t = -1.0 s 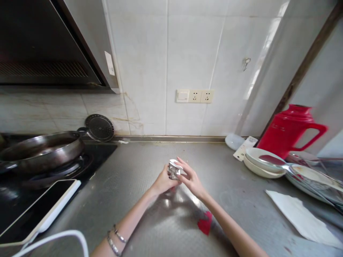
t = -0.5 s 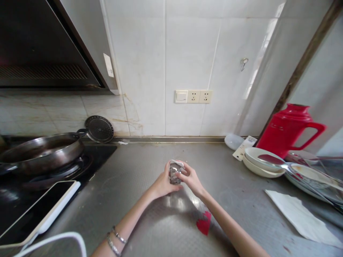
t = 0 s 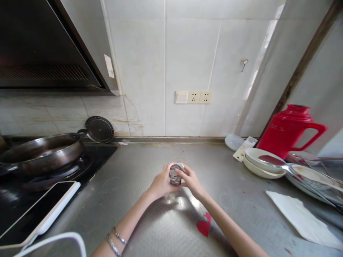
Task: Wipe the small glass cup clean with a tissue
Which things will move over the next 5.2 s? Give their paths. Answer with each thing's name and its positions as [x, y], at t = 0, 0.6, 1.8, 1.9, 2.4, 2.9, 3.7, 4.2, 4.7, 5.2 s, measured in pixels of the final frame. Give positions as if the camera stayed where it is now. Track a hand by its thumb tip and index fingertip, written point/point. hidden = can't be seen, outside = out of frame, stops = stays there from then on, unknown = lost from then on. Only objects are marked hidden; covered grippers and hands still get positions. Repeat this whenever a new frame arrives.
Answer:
small folded white tissue: [181, 166] [176, 167] [177, 166] [178, 164] [179, 167] [176, 169] stops
right hand: [177, 169]/[174, 167] [181, 176]/[174, 168] [181, 173]/[174, 166] [182, 172]/[175, 165] [183, 172]/[176, 167] [181, 177]/[173, 172] [180, 180]/[172, 173] stops

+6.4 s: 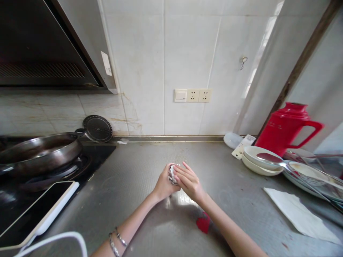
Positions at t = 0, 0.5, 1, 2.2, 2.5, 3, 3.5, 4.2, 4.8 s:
small folded white tissue: [173, 171] [173, 171] [176, 169] [176, 165] [178, 161] [179, 162] [178, 162] stops
left hand: [181, 185]/[176, 166] [181, 183]/[175, 165] [181, 183]/[174, 164] [182, 183]/[176, 163] [180, 179]/[175, 161] [181, 188]/[169, 157] [179, 186]/[172, 162] stops
right hand: [178, 178]/[171, 174] [177, 177]/[171, 173] [180, 173]/[174, 171] [181, 168]/[175, 166] [177, 171]/[174, 160] [176, 169]/[174, 162] [178, 165]/[173, 162] [180, 168]/[174, 165] [181, 170]/[176, 164]

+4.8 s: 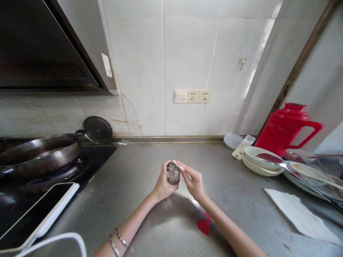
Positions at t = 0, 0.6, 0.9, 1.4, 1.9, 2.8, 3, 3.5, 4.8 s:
small folded white tissue: [177, 165] [176, 168] [178, 168] [172, 170] [173, 171] [172, 171] [175, 168] [175, 168] [169, 175]
right hand: [182, 171]/[176, 165] [181, 173]/[176, 170] [181, 172]/[175, 167] [179, 178]/[171, 173] [180, 178]/[172, 173] [180, 180]/[171, 175] [181, 176]/[174, 170] [181, 176]/[172, 169] [176, 183]/[169, 179]

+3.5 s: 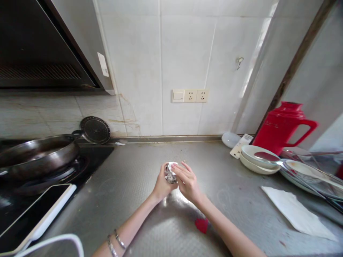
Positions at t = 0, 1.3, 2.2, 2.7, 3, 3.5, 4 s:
small folded white tissue: [172, 168] [167, 174] [175, 164] [174, 165] [171, 168] stops
right hand: [179, 175]/[170, 169] [173, 182]/[166, 179] [181, 169]/[175, 164] [180, 172]/[174, 167] [177, 177]/[169, 172] [177, 176]/[170, 170] [177, 173]/[170, 169]

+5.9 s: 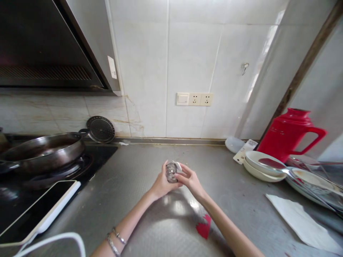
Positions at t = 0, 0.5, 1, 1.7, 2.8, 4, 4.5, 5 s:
small glass cup: [171, 173] [173, 174] [171, 174] [171, 174] [177, 178] [172, 176] [174, 177] [173, 172]
small folded white tissue: [178, 166] [179, 166] [175, 167] [176, 170] [176, 167] [173, 170] [174, 169] [169, 176]
left hand: [181, 185]/[169, 161] [181, 185]/[172, 165] [179, 184]/[172, 165] [181, 185]/[173, 166] [183, 189]/[177, 168] [180, 185]/[175, 168] [181, 187]/[177, 171] [179, 184]/[174, 170]
right hand: [176, 175]/[174, 164] [178, 170]/[174, 166] [178, 176]/[173, 167] [180, 182]/[172, 174] [183, 173]/[176, 167] [178, 178]/[170, 173] [181, 173]/[174, 169] [177, 180]/[169, 176]

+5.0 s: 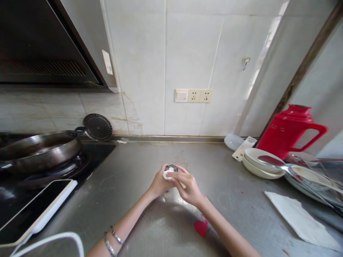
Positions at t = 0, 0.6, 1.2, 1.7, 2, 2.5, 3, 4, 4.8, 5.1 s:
small glass cup: [171, 171] [170, 171] [171, 172] [170, 171] [171, 172] [170, 172] [170, 174] [173, 175] stops
small folded white tissue: [167, 175] [172, 167] [174, 164] [173, 161] [176, 162] [173, 162] [170, 167] [174, 166] stops
left hand: [178, 182]/[172, 168] [179, 177]/[174, 169] [179, 178]/[175, 169] [177, 174]/[175, 170] [176, 182]/[170, 160] [179, 185]/[170, 161] [180, 184]/[173, 162] [181, 188]/[174, 165] stops
right hand: [175, 178]/[166, 175] [178, 174]/[172, 168] [181, 167]/[175, 163] [171, 187]/[173, 161] [172, 181]/[174, 162] [171, 178]/[172, 162] [172, 184]/[168, 167] [179, 172]/[172, 168] [178, 178]/[170, 173] [180, 172]/[173, 168]

